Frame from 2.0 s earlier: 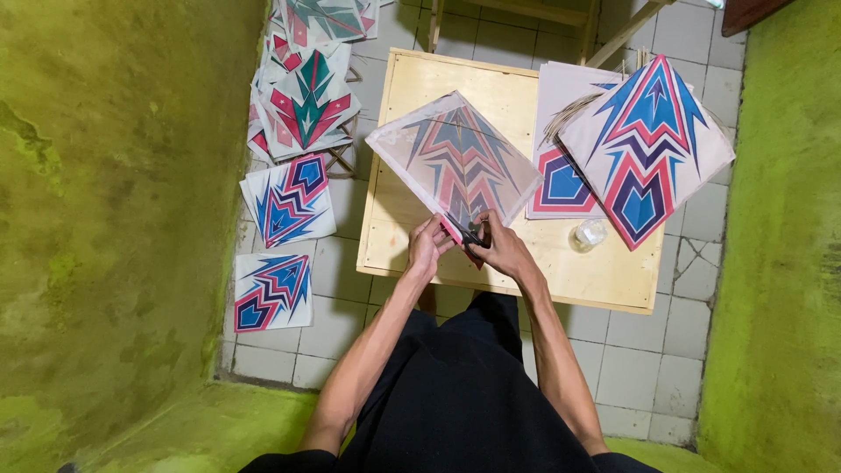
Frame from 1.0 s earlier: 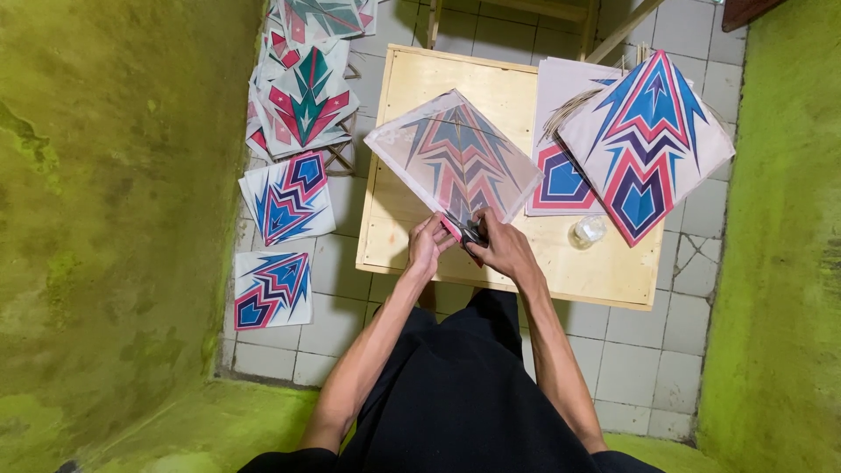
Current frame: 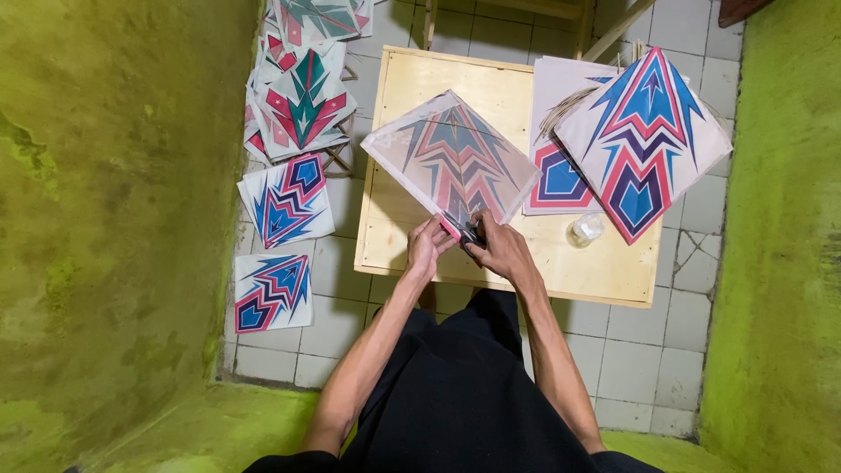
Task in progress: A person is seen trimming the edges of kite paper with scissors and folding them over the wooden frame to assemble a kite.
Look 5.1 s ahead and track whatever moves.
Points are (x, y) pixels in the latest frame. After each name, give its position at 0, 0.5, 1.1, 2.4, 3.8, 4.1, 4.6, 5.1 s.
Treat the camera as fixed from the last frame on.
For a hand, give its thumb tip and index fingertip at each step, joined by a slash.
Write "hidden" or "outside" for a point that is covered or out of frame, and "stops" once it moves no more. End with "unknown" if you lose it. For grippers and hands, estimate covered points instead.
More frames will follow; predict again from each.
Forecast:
black-handled scissors: (469, 234) (470, 232) (469, 235) (510, 256) stops
left hand: (438, 214)/(446, 216) (438, 214)/(447, 214) (437, 216)/(445, 216) (421, 229)/(424, 233) (441, 241)/(436, 241) (441, 242)/(437, 239) (451, 255)/(445, 246) (459, 262)/(451, 256)
right hand: (469, 249)/(474, 224) (471, 246)/(479, 221) (469, 251)/(475, 225) (512, 269)/(515, 253) (453, 224)/(452, 216) (449, 221)/(455, 221) (517, 237)/(521, 244) (514, 252)/(506, 251)

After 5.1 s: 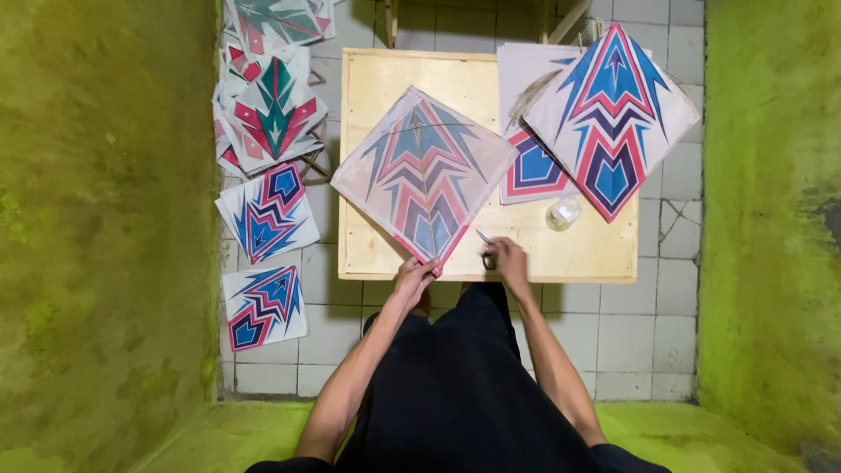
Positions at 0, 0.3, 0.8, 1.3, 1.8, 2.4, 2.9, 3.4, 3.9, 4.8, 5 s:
blue and pink patterned paper kite: (422, 176) (422, 177) (418, 183) (420, 184) (423, 188) (425, 188) (433, 184) (436, 185) (439, 188) (451, 203) (444, 201)
left hand: (441, 259)/(433, 253) (443, 265)/(439, 268) (437, 275)/(431, 276) (413, 250)/(416, 255) (408, 248)/(410, 247) (425, 265)/(426, 261) (404, 243)/(403, 238) (357, 199)/(358, 201) (349, 199)/(350, 200) (381, 121)/(380, 121) (369, 122)/(369, 123)
right hand: (494, 242)/(486, 242) (449, 243)/(451, 245) (454, 235)/(454, 240) (451, 238)/(450, 241) (456, 243)/(454, 247) (439, 260)/(444, 259) (446, 272)/(452, 268) (459, 267)/(466, 266) (470, 276)/(474, 269) (505, 297)/(507, 287) (507, 293)/(508, 284)

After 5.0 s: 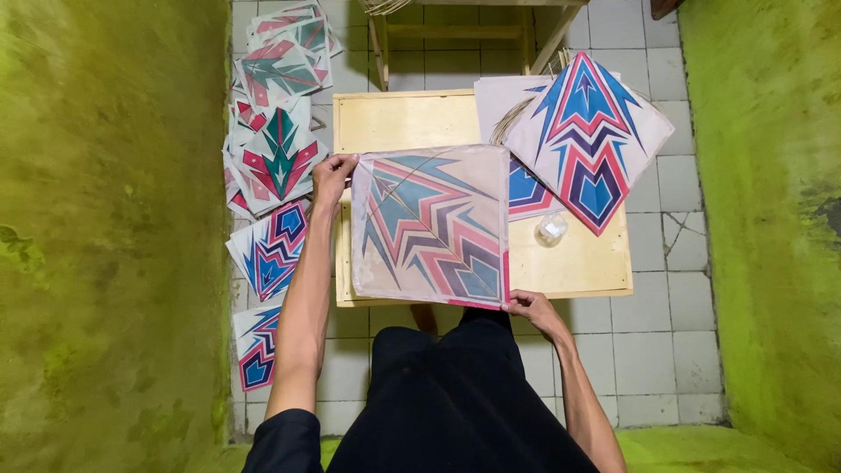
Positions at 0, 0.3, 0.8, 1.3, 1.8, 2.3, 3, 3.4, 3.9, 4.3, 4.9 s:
blue and pink patterned paper kite: (431, 225) (424, 220) (421, 219) (408, 201) (369, 127) (397, 147) (419, 194) (417, 203) stops
black-handled scissors: (484, 268) (484, 268) (484, 268) (484, 268) (484, 268) (484, 268) (484, 268) (484, 268) (481, 266) (505, 264) (508, 263)
left hand: (356, 157)/(356, 158) (342, 154)/(343, 158) (341, 151)/(343, 151) (320, 134)/(324, 134) (357, 78)/(363, 67) (434, 234)/(440, 227) (421, 278)/(430, 272) (413, 293)/(424, 283) (424, 282)/(428, 251) (431, 273)/(429, 247) (424, 265)/(423, 241)
right hand: (499, 310)/(500, 301) (499, 303)/(500, 297) (490, 257)/(492, 248) (523, 208)/(524, 213) (492, 250)/(495, 260) (492, 278)/(496, 280) (491, 296)/(488, 296) (488, 288)/(484, 283) (477, 290)/(485, 260) (498, 285)/(514, 258) (449, 289)/(441, 263)

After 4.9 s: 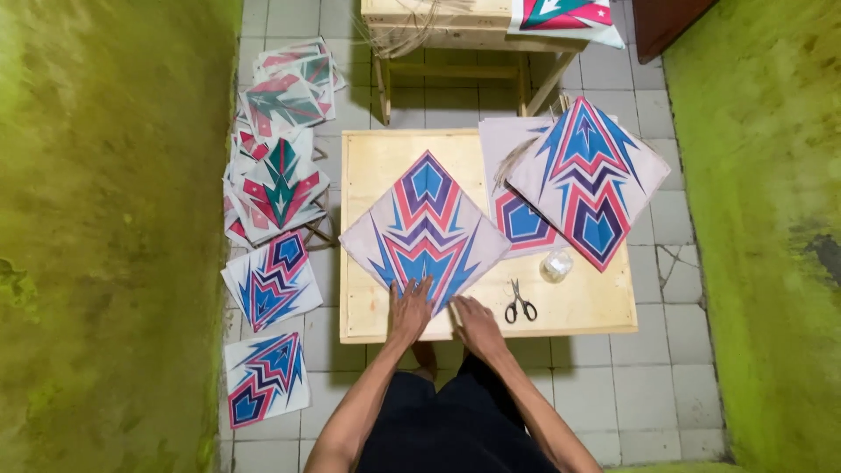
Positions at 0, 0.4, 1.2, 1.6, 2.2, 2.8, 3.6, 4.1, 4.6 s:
left hand: (432, 300)/(431, 276) (418, 293)/(428, 277) (425, 286)/(423, 264) (426, 287)/(424, 265) (424, 285)/(422, 262) (427, 284)/(421, 261) (371, 256)/(348, 241) (427, 248)/(419, 225) (430, 250)/(430, 228)
right hand: (456, 324)/(448, 297) (440, 337)/(426, 311) (439, 335)/(435, 306) (442, 327)/(444, 296) (451, 309)/(459, 282) (462, 301)/(471, 275) (468, 305)/(471, 275) (453, 300)/(451, 270) (456, 289)/(452, 261)

